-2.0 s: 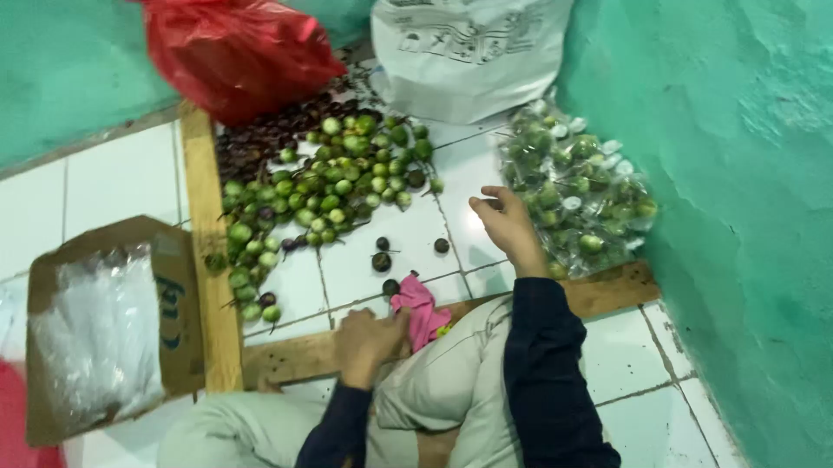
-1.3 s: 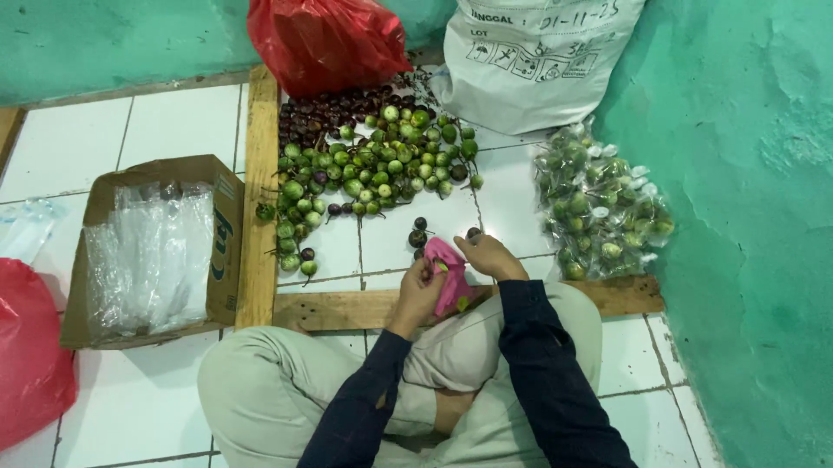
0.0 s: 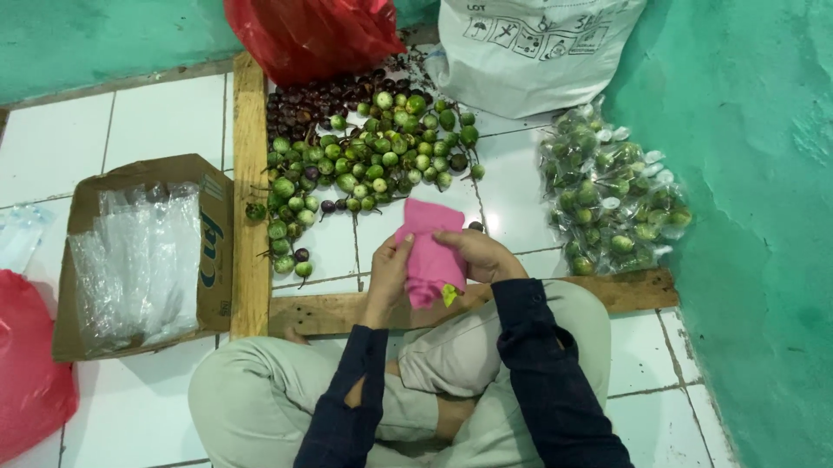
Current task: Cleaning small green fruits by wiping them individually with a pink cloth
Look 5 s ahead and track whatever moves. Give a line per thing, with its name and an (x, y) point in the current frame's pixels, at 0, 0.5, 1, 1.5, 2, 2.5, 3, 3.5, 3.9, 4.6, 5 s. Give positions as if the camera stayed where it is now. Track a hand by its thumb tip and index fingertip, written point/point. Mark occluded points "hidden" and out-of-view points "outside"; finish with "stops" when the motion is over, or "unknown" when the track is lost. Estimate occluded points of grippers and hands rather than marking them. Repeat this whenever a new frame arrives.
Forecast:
pink cloth: (432, 252) (465, 210) (455, 190) (414, 233) (410, 237) (395, 234) (407, 237) (407, 237) (395, 236) (391, 229) (423, 230)
large dark purple fruit: hidden (415, 233) (424, 217) (402, 247) (396, 256) (394, 250) (392, 245) (392, 244) (386, 251) (397, 240) (404, 233)
left hand: (417, 232)/(418, 235) (422, 233)/(404, 223) (420, 214)/(424, 214) (397, 237)/(399, 233) (402, 250)/(407, 243) (384, 243)/(389, 237) (404, 246)/(400, 233) (405, 240)/(403, 235) (388, 238)/(391, 238) (392, 235)/(403, 238) (409, 238)/(402, 227)
right hand: (427, 232)/(427, 240) (473, 192)/(474, 200) (439, 213)/(445, 218) (413, 216)/(411, 230) (410, 226)/(406, 240) (379, 244)/(382, 215) (407, 236)/(410, 223) (397, 223)/(388, 228) (395, 253)/(393, 258) (385, 248)/(389, 220) (434, 210)/(424, 230)

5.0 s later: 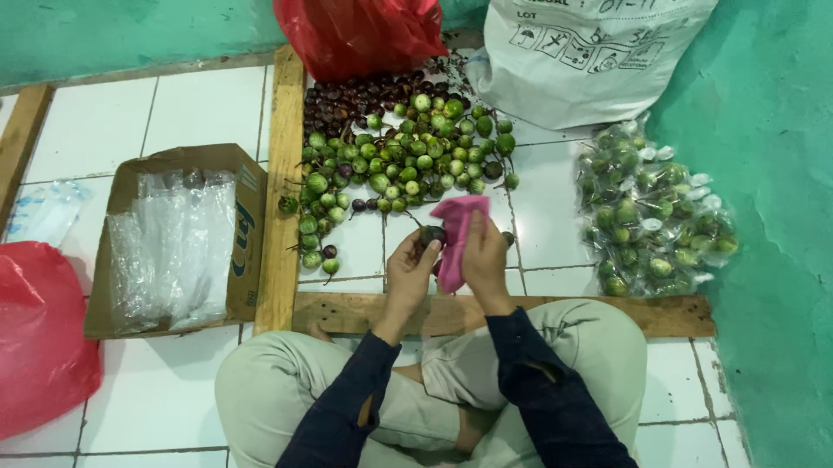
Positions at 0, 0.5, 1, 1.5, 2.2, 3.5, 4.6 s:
pink cloth: (456, 235) (435, 234) (435, 231) (452, 237) (430, 231) (440, 237) (454, 269)
large dark purple fruit: (432, 237) (414, 249) (424, 243) (436, 237) hidden (431, 240) (426, 247)
left hand: (438, 241)/(431, 230) (435, 255)/(425, 247) (435, 245)/(437, 238) (440, 244)/(440, 221) (422, 239)/(427, 223) (435, 237)/(435, 229) (432, 259)/(426, 236)
right hand: (469, 217)/(456, 236) (434, 259)/(435, 251) (428, 243)/(429, 220) (440, 228)/(446, 235) (426, 247)/(423, 225) (442, 230)/(430, 203) (462, 246)/(447, 241)

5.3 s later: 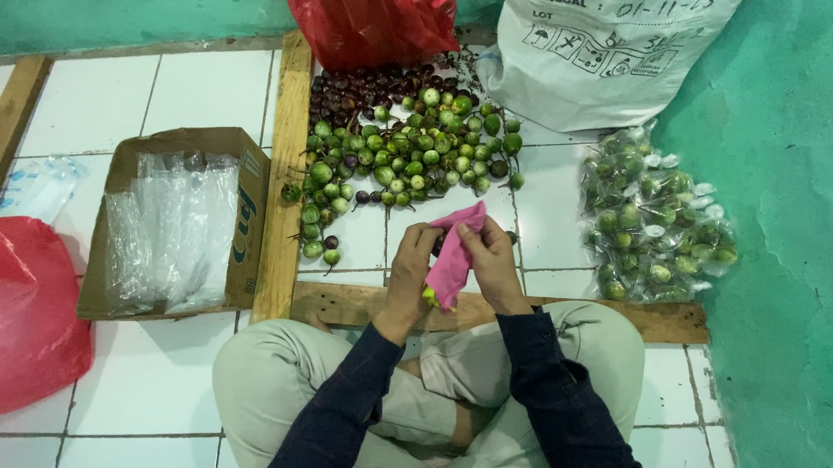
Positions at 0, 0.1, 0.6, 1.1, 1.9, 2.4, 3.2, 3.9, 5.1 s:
pink cloth: (453, 255) (461, 242) (434, 231) (462, 268) (443, 255) (439, 262) (460, 257) (530, 229) (576, 221)
large dark purple fruit: (439, 243) (437, 242) (419, 241) (461, 246) (432, 253) (427, 261) (436, 261) (419, 305) hidden
left hand: (449, 257)/(447, 231) (447, 264)/(443, 235) (435, 240)/(431, 220) (462, 261)/(464, 232) (429, 238)/(438, 239) (431, 243)/(438, 239) (442, 261)/(433, 250) (428, 308)/(412, 298) (455, 256)/(445, 239)
right hand: (459, 226)/(456, 221) (468, 209)/(465, 199) (433, 237)/(430, 206) (474, 222)/(456, 237) (464, 227)/(442, 230) (449, 232)/(435, 238) (486, 224)/(463, 236) (556, 226)/(548, 213) (583, 218)/(582, 216)

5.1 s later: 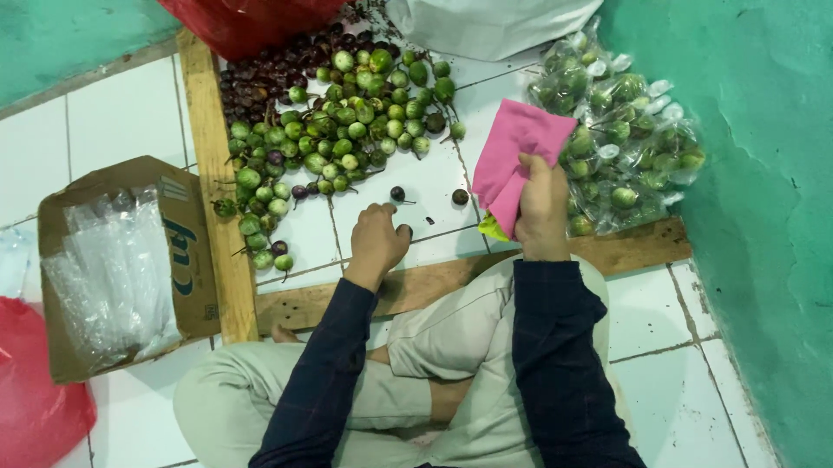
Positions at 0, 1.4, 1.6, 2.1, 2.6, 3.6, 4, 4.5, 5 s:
pink cloth: (515, 161) (371, 254) (369, 265) (381, 262) (364, 241) (379, 259) (371, 256) (379, 259) (374, 244)
small dark fruit with stem: (397, 194) (354, 235) (351, 249) (357, 236) (362, 228) (365, 231) (361, 226) (358, 233) (361, 219)
left hand: (404, 228)/(391, 212) (372, 237)/(370, 230) (373, 253)/(366, 243) (370, 242)/(359, 221) (367, 230)/(359, 225) (379, 239)/(361, 215) (375, 233)/(370, 220) (380, 241)/(367, 227) (362, 224)/(366, 216)
right hand: (520, 157)/(522, 153) (361, 220)/(355, 200) (358, 229)/(348, 231) (359, 219)/(352, 221) (365, 213)/(352, 195) (357, 215)/(354, 218) (357, 211)/(351, 217) (360, 219)/(355, 217) (362, 212)/(365, 198)

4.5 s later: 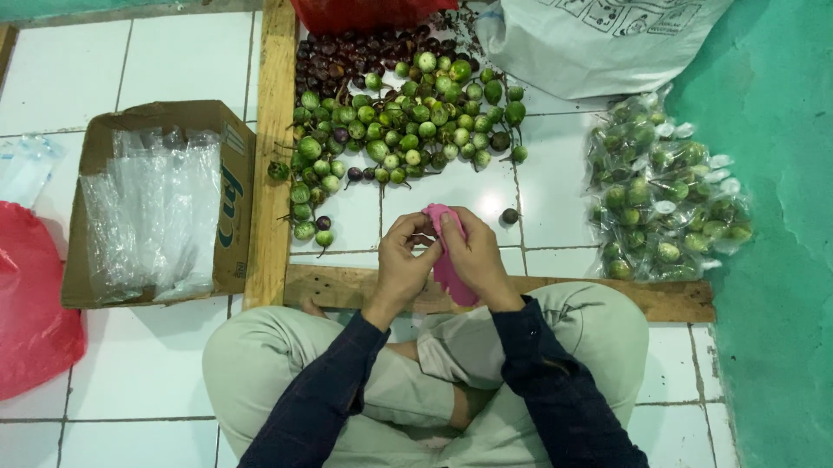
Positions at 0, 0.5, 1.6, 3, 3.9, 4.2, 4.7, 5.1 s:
pink cloth: (448, 256) (449, 241) (434, 257) (453, 252) (522, 241) (574, 227) (551, 207) (551, 207)
small dark fruit with stem: (428, 227) (431, 215) (419, 221) (431, 222) (393, 292) (396, 295) (398, 292) hidden
left hand: (446, 240)/(436, 224) (430, 219)/(433, 212) (429, 229)/(427, 215) (442, 231)/(440, 214) (401, 293)/(386, 285) (398, 288)/(385, 283) (423, 255)/(418, 240) (448, 245)/(448, 235)
right hand: (442, 214)/(431, 211) (449, 207)/(448, 195) (426, 232)/(413, 234) (447, 208)/(440, 200) (546, 197)/(536, 193) (615, 196)/(596, 196) (575, 203)/(570, 188) (576, 195)/(573, 183)

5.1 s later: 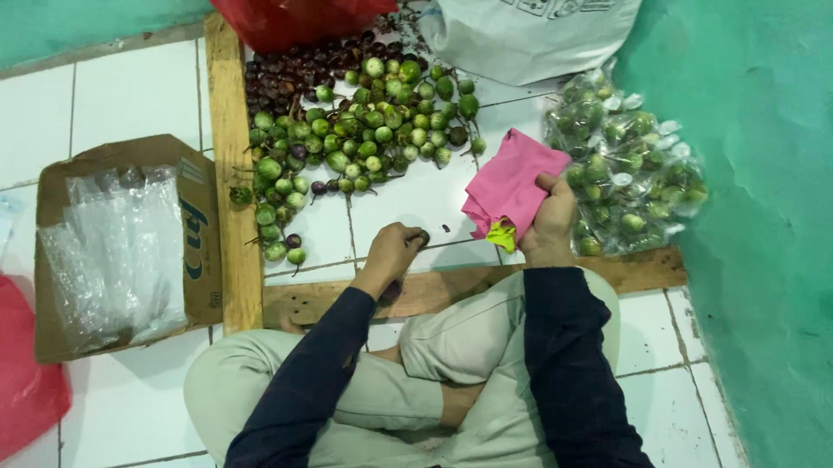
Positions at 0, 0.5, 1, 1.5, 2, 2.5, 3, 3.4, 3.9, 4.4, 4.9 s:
pink cloth: (513, 187) (481, 194) (427, 231) (421, 235) (426, 236) (427, 236) (431, 230) (421, 229) (415, 207) (421, 221) (440, 225)
dark round fruit: (422, 238) (431, 210) (416, 204) (414, 204) (414, 208) (420, 205) (426, 212) (405, 200) (403, 211) (388, 191) (422, 214)
left hand: (420, 239)/(419, 229) (419, 210)/(422, 204) (413, 208)/(415, 200) (417, 205)/(410, 193) (422, 212)/(412, 192) (422, 210)/(411, 186) (429, 220)/(422, 198) (411, 203)/(411, 192) (400, 203)/(405, 194) (383, 196)/(382, 172) (428, 227)/(406, 177)
right hand: (533, 173)/(531, 162) (487, 176)/(475, 177) (427, 196)/(418, 189) (432, 195)/(415, 199) (433, 195)/(418, 202) (437, 189)/(420, 198) (438, 191)/(424, 193) (415, 197)/(411, 191) (409, 212)/(410, 189) (428, 192)/(417, 186) (427, 196)/(426, 198)

